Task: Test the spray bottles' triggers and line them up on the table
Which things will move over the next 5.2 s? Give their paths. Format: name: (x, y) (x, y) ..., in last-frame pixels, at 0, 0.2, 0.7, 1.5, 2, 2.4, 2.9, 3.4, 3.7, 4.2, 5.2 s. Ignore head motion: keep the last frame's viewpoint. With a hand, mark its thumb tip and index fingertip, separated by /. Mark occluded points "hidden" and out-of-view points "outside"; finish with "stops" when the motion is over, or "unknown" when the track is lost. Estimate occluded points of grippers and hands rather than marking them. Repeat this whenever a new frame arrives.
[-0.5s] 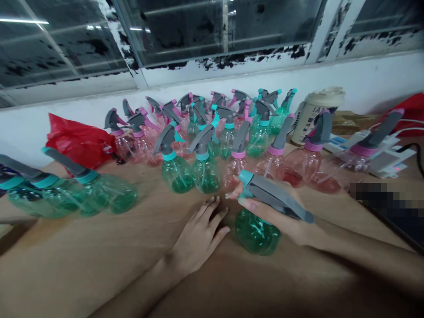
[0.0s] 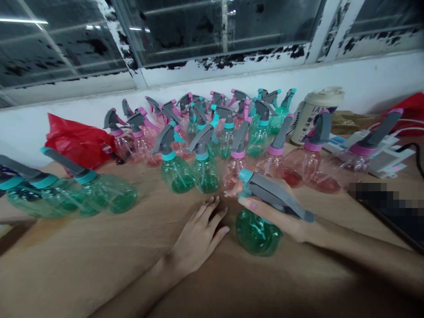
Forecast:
green spray bottle: (260, 219) (258, 217) (257, 217) (258, 219) (258, 217) (259, 217) (263, 222) (262, 221) (236, 236) (155, 274) (136, 198)
left hand: (228, 229)/(227, 210) (227, 228)/(227, 210) (227, 229)/(226, 209) (227, 229)/(227, 210) (226, 229)/(226, 210) (225, 228)/(226, 210) (226, 228)/(227, 211) (220, 224)/(230, 211) (228, 257)/(224, 218) (172, 297)/(154, 246) (137, 213)/(127, 194)
right hand: (241, 205)/(235, 200) (241, 203)/(240, 205) (241, 206)/(241, 207) (243, 201)/(241, 201) (241, 201)/(244, 207) (243, 204)/(231, 192) (241, 203)/(243, 206) (242, 206)/(232, 192) (211, 225)/(203, 200) (98, 286)/(107, 241) (157, 181)/(179, 154)

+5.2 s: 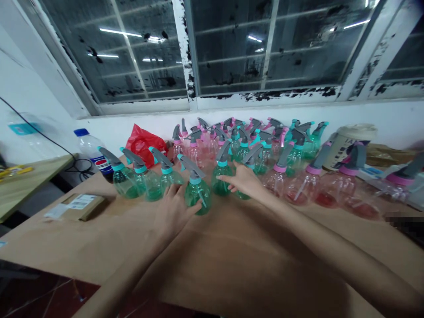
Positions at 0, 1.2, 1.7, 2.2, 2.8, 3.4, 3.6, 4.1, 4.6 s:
green spray bottle: (197, 188) (196, 181) (196, 180) stops
green spray bottle: (223, 171) (221, 178) (224, 189) (255, 226) (314, 231) (306, 225) (304, 224) (310, 219) (312, 220)
left hand: (198, 199)/(191, 184) (196, 189)/(189, 177) (197, 193)/(187, 173) (272, 260)/(259, 211) (336, 273)/(298, 215) (323, 268)/(287, 209) (312, 266)/(287, 208) (263, 211)/(259, 207) (250, 199)/(234, 183)
right hand: (217, 177)/(229, 160) (212, 182)/(219, 179) (218, 198)/(223, 184) (277, 246)/(252, 214) (312, 216)/(299, 195) (301, 200)/(293, 193) stops

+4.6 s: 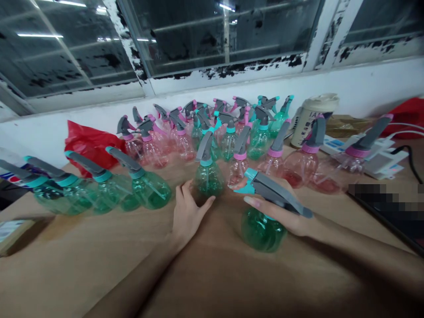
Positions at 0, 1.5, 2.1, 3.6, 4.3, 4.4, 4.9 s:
left hand: (211, 197)/(195, 181) (237, 233)/(237, 211) (238, 233)/(237, 211) (229, 222)/(233, 209) (231, 224)/(233, 210) stops
right hand: (248, 201)/(240, 192) (247, 202)/(239, 193) (251, 198)/(251, 203) (251, 201)/(249, 203) (250, 202)/(237, 192) (250, 203)/(235, 188) (253, 200)/(247, 201)

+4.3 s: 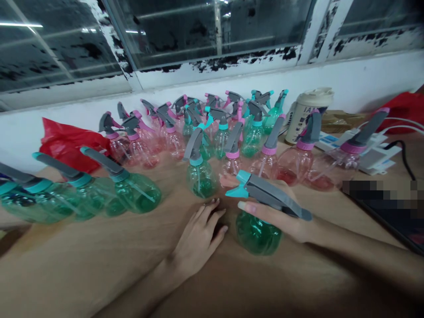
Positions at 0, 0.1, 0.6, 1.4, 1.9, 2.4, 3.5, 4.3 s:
green spray bottle: (260, 219) (260, 220) (258, 219) (261, 212) (261, 211) (263, 213) (269, 218) (243, 239)
left hand: (224, 227)/(226, 212) (225, 229)/(226, 212) (226, 230)/(226, 213) (225, 229)/(226, 212) (225, 229)/(228, 212) (225, 228)/(229, 212) (226, 229)/(229, 212) (231, 254)/(221, 211)
right hand: (242, 208)/(228, 196) (241, 208)/(226, 192) (244, 205)/(239, 206) (242, 204)/(231, 178) (244, 195)/(239, 193) (243, 196)/(237, 192) (245, 196)/(240, 197) (215, 221)/(213, 200)

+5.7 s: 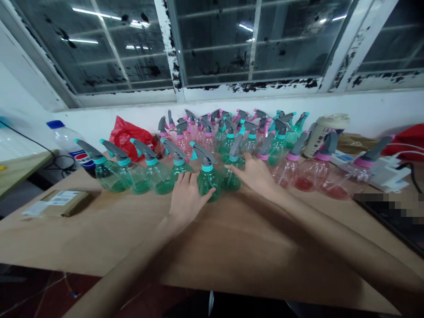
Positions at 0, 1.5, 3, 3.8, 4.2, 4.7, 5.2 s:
green spray bottle: (232, 169) (265, 213) (298, 195) (293, 193) (292, 194) (297, 194) (297, 192)
left hand: (212, 188)/(200, 175) (271, 238)/(258, 199) (252, 208)/(255, 200) (253, 209)/(249, 191) (254, 209)/(249, 191) (251, 203)/(248, 191) (251, 203)/(249, 192)
right hand: (229, 165)/(241, 155) (283, 225)/(261, 194) (286, 179)/(281, 185) (281, 181)/(274, 177) (280, 183)/(270, 174) (286, 179)/(285, 188) (285, 184)/(274, 173)

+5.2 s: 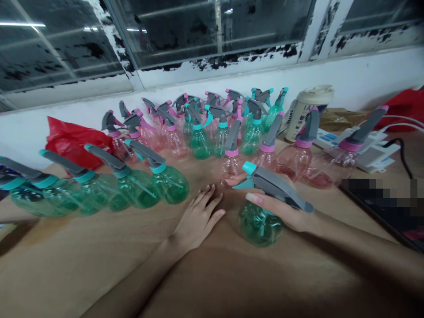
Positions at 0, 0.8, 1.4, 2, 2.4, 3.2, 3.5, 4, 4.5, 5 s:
green spray bottle: (263, 210) (263, 210) (264, 208) (264, 210) (266, 213) (263, 218) (262, 219) (234, 206) (203, 182) (198, 173)
left hand: (223, 211)/(222, 196) (223, 211)/(223, 196) (223, 210)/(222, 195) (223, 210)/(222, 195) (223, 210)/(222, 195) (222, 213)/(222, 196) (221, 212)/(221, 196) (209, 236)/(212, 216) (195, 254)/(203, 231) (198, 248)/(204, 228)
right hand: (247, 199)/(235, 184) (247, 194)/(246, 198) (245, 197)/(232, 182) (246, 194)/(238, 190) (248, 194)/(246, 201) unknown

